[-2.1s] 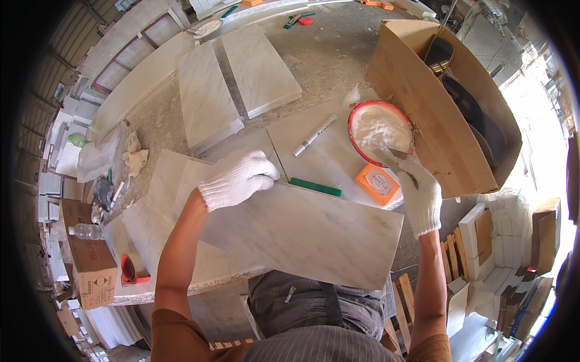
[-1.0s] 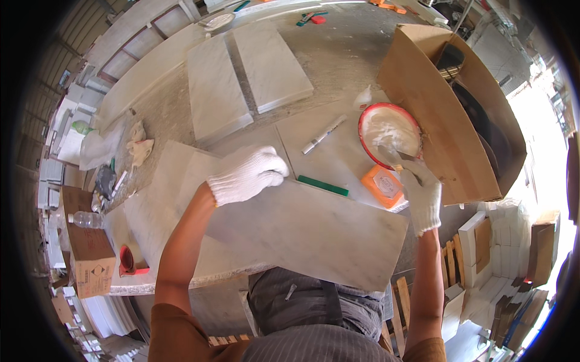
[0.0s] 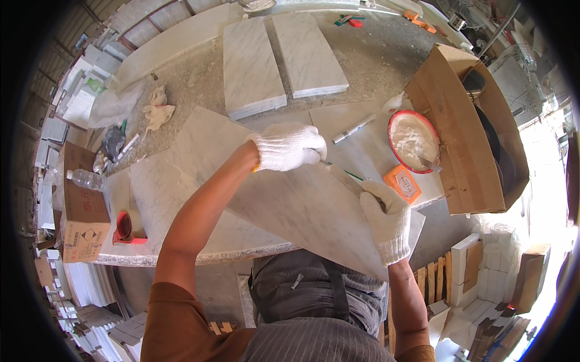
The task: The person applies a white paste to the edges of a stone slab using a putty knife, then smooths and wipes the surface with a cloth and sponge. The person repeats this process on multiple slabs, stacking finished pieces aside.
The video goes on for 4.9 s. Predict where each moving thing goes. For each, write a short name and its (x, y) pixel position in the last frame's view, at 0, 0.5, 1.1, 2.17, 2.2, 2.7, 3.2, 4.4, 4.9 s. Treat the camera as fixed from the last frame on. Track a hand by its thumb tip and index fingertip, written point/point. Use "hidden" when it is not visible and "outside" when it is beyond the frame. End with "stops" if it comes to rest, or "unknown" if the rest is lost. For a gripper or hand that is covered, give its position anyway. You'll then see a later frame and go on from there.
flat metal putty blade: (346, 179) (341, 179) (342, 186) (347, 196) (347, 196) (345, 200) (344, 208) (333, 176) (331, 172)
right hand: (366, 197)/(364, 187) (362, 201)/(362, 187) (371, 203)/(368, 192) (370, 215)/(364, 201) (370, 214)/(365, 201) (372, 217)/(362, 203) (368, 230)/(362, 207) (358, 197)/(352, 179) (356, 194)/(346, 176)

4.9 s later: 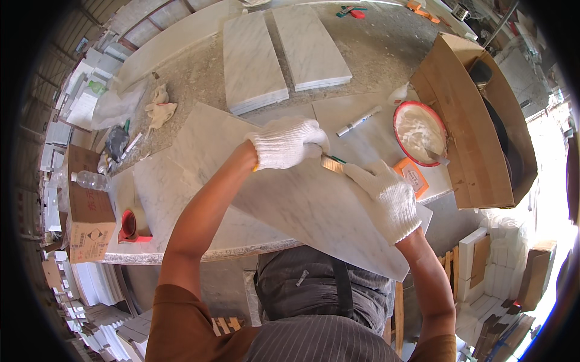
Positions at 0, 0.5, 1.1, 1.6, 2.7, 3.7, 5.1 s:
flat metal putty blade: (335, 167) (340, 173) (337, 167) (402, 174) (426, 156) stops
small plastic glue bottle: (399, 93) (399, 93) (399, 93) (399, 93) (399, 93) (399, 88) (358, 187)
right hand: (361, 189)/(351, 170) (367, 193)/(356, 175) (363, 189)/(354, 174) (416, 190)/(413, 176) (428, 131)/(435, 117) (402, 86)/(408, 88) (364, 194)/(362, 179)

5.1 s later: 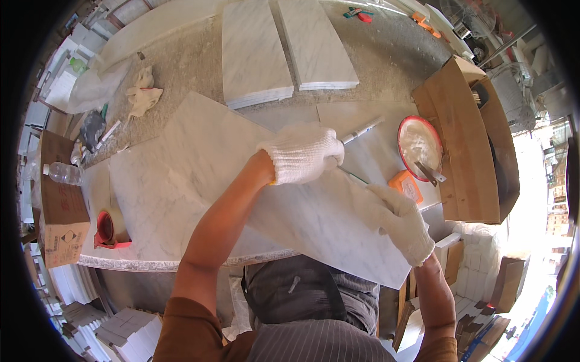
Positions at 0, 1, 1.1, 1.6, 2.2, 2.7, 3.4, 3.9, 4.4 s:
white marble slab: (319, 215) (319, 214) (320, 214) (322, 213) (321, 213) (323, 211) (328, 211) (331, 213) (324, 213)
small plastic glue bottle: (365, 200) (365, 198) (366, 199) (414, 180) (400, 108) (400, 113) (402, 108) stops
right hand: (372, 208)/(367, 192) (372, 199)/(362, 190) (372, 199)/(361, 191) (415, 194)/(402, 177) (396, 109)/(407, 109) (401, 111)/(411, 102) (361, 255)/(364, 237) (360, 248)/(365, 231) (362, 248)/(364, 234)

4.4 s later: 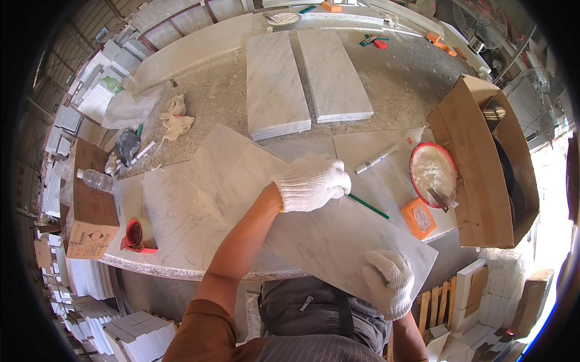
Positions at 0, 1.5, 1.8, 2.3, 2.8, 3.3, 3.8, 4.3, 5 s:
white marble slab: (333, 237) (333, 237) (339, 238) (343, 244) (341, 243) (338, 240) (339, 242) (346, 239) (345, 239)
flat metal putty blade: (438, 199) (438, 199) (438, 199) (438, 199) (437, 196) (445, 196) (401, 251) (401, 251) (398, 255)
thin metal blade: hidden hidden hidden hidden hidden (343, 194) (348, 186) (369, 177) (371, 175)
left hand: (338, 189)/(340, 193) (340, 193)/(341, 192) (340, 191)/(341, 191) (337, 192)/(337, 191) (334, 190)/(334, 189) (334, 189)/(337, 189) (341, 175)/(341, 178) (361, 171)/(364, 170) (321, 224)/(303, 192)
right hand: (368, 272)/(369, 257) (367, 272)/(369, 257) (364, 273)/(367, 256) (395, 262)/(402, 247) (433, 213)/(440, 195) (452, 217)/(451, 206) (409, 269)/(409, 257) (407, 268)/(410, 259) (402, 271)/(408, 261)

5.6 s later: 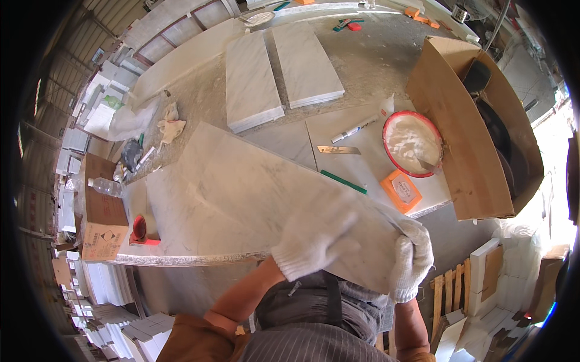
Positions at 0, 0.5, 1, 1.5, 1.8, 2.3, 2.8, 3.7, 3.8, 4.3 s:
white marble slab: (306, 212) (310, 216) (325, 217) (328, 226) (335, 228) (347, 220) (336, 211) (330, 205) stops
flat metal putty blade: (390, 220) (411, 235) (433, 258) (418, 272) (429, 280) (415, 291) (414, 277) (343, 168) stops
left hand: (341, 227)/(338, 189) (233, 164)/(217, 153) (253, 152)/(243, 145) (260, 148)/(250, 138) (272, 148)/(261, 136) (300, 123)/(287, 111) (284, 114)/(272, 105) (332, 136)/(325, 136) stops
right hand: (406, 240)/(404, 229) (416, 254)/(417, 238) (430, 273)/(430, 257) (417, 289)/(418, 274) (424, 296)/(424, 280) (411, 306)/(417, 292) (414, 289)/(418, 278) (367, 172)/(359, 164) (364, 173)/(357, 162) (364, 175)/(357, 165)

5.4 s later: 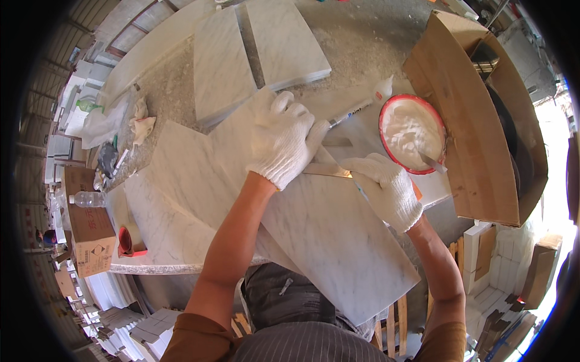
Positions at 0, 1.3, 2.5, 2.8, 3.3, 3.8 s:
flat metal putty blade: (327, 170) (427, 219) (419, 168) (406, 157) (414, 162) (372, 187)
left hand: (322, 125)/(305, 127) (317, 121)/(305, 109) (344, 221)/(351, 198) (305, 181)/(303, 162) stops
right hand: (359, 178)/(349, 166) (428, 236)/(426, 221) (430, 192)/(430, 179) (422, 175)/(421, 164) (418, 172)/(415, 164) (395, 199)/(387, 192)

